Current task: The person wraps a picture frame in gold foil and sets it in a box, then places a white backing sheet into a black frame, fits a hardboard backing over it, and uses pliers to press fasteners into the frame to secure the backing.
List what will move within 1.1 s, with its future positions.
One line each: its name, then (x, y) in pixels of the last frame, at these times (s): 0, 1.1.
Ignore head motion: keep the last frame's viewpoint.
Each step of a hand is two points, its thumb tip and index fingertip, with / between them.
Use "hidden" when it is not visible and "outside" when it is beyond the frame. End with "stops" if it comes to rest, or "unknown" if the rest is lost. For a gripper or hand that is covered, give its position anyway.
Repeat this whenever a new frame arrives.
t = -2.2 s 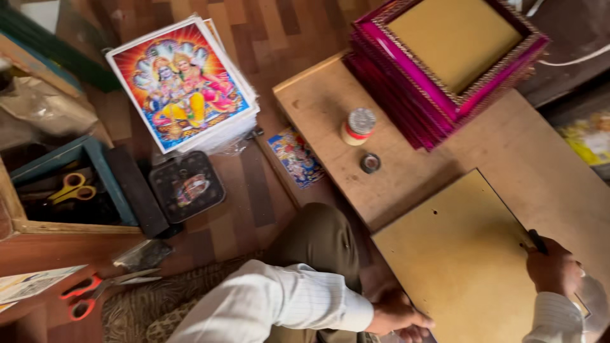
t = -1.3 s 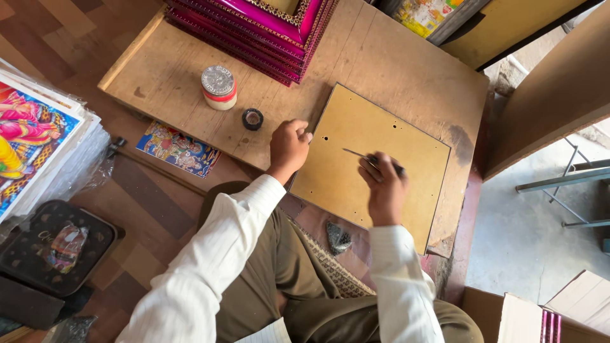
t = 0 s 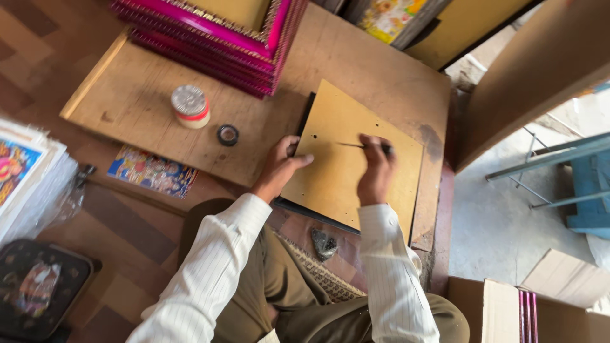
tan hardboard backing: (355, 162) outside
black-handled screwdriver: (367, 147) (321, 51)
left hand: (308, 157)/(305, 141) (109, 142)/(96, 129)
right hand: (380, 143)/(376, 141) (308, 39)/(308, 41)

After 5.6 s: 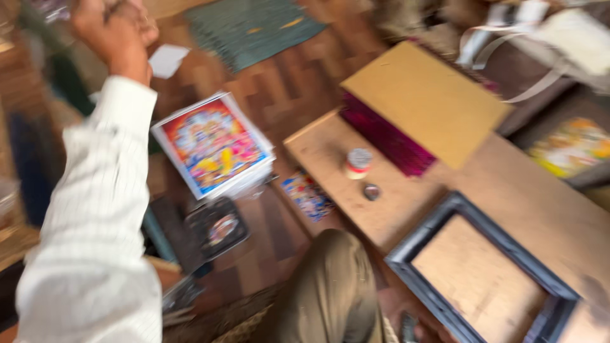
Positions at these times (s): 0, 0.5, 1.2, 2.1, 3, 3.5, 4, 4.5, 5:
black picture frame: (481, 276) (481, 276) (472, 289) (472, 288) (475, 287) (475, 285) (478, 284) (481, 286) (487, 287)
clear glass pane: hidden (522, 254) (471, 289) (470, 289) (471, 288) (469, 286) (470, 286) (474, 286) (477, 289)
left hand: outside (427, 229)/(427, 230) (422, 252)/(425, 234) (421, 256)/(423, 237) (417, 255)/(421, 236) (416, 253)/(420, 236) (416, 252)/(419, 236) (420, 258)/(421, 238) (429, 270)/(428, 239)
right hand: (423, 306)/(432, 297) outside/(571, 322) outside/(548, 340) outside/(545, 339) outside outside outside outside outside

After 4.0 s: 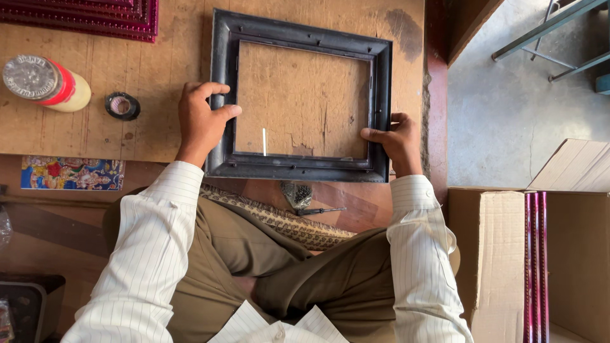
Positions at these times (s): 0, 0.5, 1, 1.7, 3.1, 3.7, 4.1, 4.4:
left hand: (237, 111)/(226, 91) (245, 114)/(229, 92) (256, 121)/(231, 89) (258, 161)/(247, 108) (256, 157)/(251, 110) (257, 156)/(252, 110) (256, 157)/(251, 110) (259, 143)/(248, 108)
right hand: (365, 132)/(384, 119) (361, 140)/(385, 118) (355, 152)/(394, 113) (366, 161)/(372, 146) (361, 158)/(374, 133) (358, 163)/(373, 134) (363, 158)/(372, 140) (362, 159)/(372, 141)

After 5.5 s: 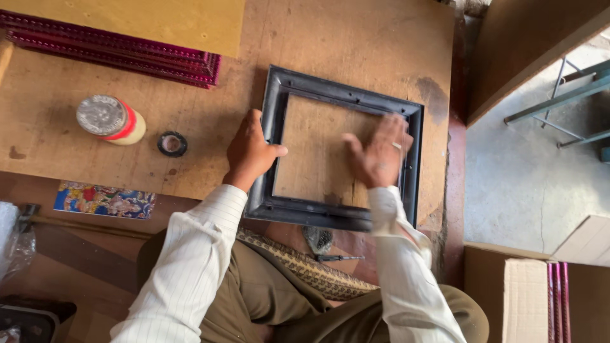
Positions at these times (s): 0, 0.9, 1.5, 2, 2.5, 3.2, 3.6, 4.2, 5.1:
left hand: (284, 148)/(258, 113) (284, 146)/(260, 114) (286, 149)/(260, 118) (283, 145)/(261, 117) (286, 144)/(264, 119) (288, 138)/(265, 116) (287, 138)/(265, 115) (282, 139)/(258, 118) outside
right hand: (343, 137)/(390, 112) (251, 207)/(293, 159) (366, 157)/(409, 135) (263, 181)/(296, 130) (375, 141)/(417, 121) (267, 173)/(294, 117) (260, 263)/(283, 201) (352, 177)/(392, 144) unknown

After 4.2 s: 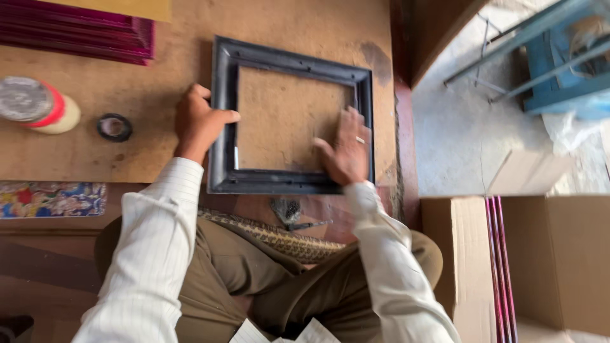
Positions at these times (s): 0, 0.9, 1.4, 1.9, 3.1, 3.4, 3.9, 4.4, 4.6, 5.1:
colourful deity print with white back: hidden outside outside outside (525, 137) (518, 172) (547, 184) (566, 119) outside outside
left hand: (235, 116)/(207, 97) outside outside (47, 238)/(35, 234) (420, 108)/(399, 76) (410, 104)/(378, 114) (414, 127)/(402, 149) (511, 76)/(512, 68) (565, 110)/(563, 108) (578, 55)/(569, 49)

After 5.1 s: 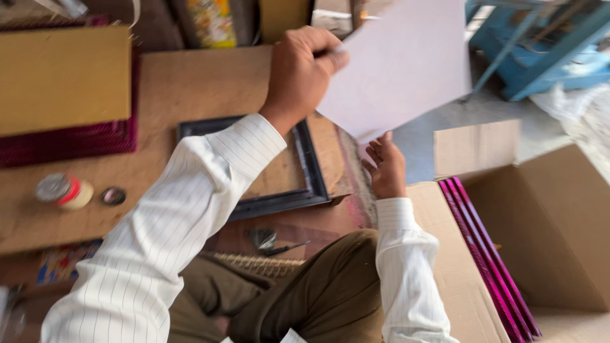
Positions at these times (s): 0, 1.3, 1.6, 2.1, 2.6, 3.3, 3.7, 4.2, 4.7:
colourful deity print with white back: (400, 67) (253, 164) (252, 166) (254, 166) stops
left hand: (344, 56)/(340, 54) (206, 180)/(179, 155) (207, 184)/(179, 158) (206, 185)/(180, 161) stops
right hand: (389, 135)/(378, 137) (311, 166)/(328, 155) (305, 171)/(319, 158) (308, 172)/(320, 158) (308, 172)/(321, 157) (311, 172)/(324, 158) (310, 174)/(322, 159) (308, 162)/(323, 154) (306, 163)/(323, 152)

